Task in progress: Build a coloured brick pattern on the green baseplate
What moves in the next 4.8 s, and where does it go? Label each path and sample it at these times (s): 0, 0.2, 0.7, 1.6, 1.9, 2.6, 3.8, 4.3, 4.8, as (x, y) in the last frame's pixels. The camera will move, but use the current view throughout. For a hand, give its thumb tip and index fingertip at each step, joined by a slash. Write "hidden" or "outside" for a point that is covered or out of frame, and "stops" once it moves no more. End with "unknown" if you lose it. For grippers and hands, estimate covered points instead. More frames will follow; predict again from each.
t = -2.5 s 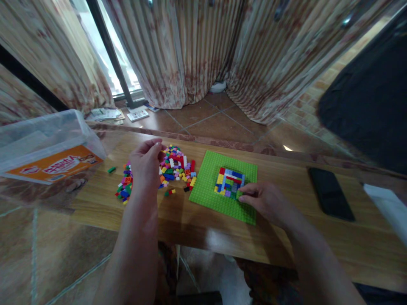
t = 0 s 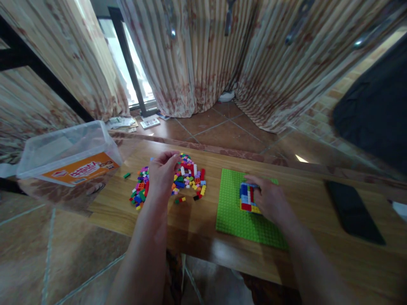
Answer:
green baseplate with brick pattern: (249, 207) (241, 205) (238, 205) stops
long red brick: (203, 174) (203, 174) (205, 173) (231, 176) (238, 179) (248, 188) (253, 187) (252, 196) (252, 197)
left hand: (181, 156)/(180, 154) (187, 160)/(187, 159) (207, 175)/(204, 176) (231, 174)/(228, 173) (240, 180)/(238, 175) (233, 177)/(232, 173) (225, 176)/(225, 173) stops
right hand: (257, 190)/(243, 177) (246, 188)/(232, 178) (276, 177)/(268, 166) (259, 180)/(253, 172) (246, 192)/(244, 173) (247, 198)/(245, 182) (251, 198)/(249, 183) (251, 207)/(247, 193) unknown

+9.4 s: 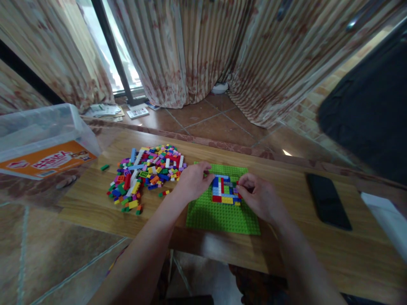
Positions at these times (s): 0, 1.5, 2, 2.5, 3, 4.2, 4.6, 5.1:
green baseplate with brick pattern: (223, 197) (223, 197) (223, 197) (223, 197) (223, 197) (231, 193) (245, 198) (229, 198)
long red brick: (238, 185) (240, 188) (238, 187) (238, 186) (239, 190) (227, 177) stops
left hand: (212, 175)/(211, 171) (218, 182)/(218, 177) (219, 183)/(221, 180) (219, 183)/(221, 180) (220, 183)/(221, 180) (229, 178)/(227, 176) (238, 193)/(231, 193) (223, 187)/(216, 194)
right hand: (238, 188)/(239, 189) (240, 189)/(241, 190) (237, 188)/(239, 188) (234, 187)/(239, 189) (236, 190)/(240, 189) (250, 182)/(250, 188) (255, 177)/(250, 180) (238, 179)/(236, 179)

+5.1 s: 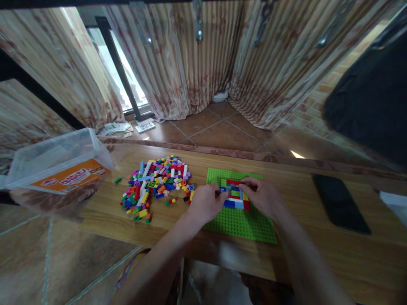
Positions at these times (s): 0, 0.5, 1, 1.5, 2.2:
yellow brick: (191, 196) (191, 196) (191, 196) (187, 198) (230, 171)
left hand: (226, 193)/(220, 200) (189, 171)/(189, 180) stops
right hand: (240, 184)/(239, 184) (230, 181)/(227, 183) (213, 188)/(208, 185) (193, 199)/(190, 196) (236, 173)/(231, 171)

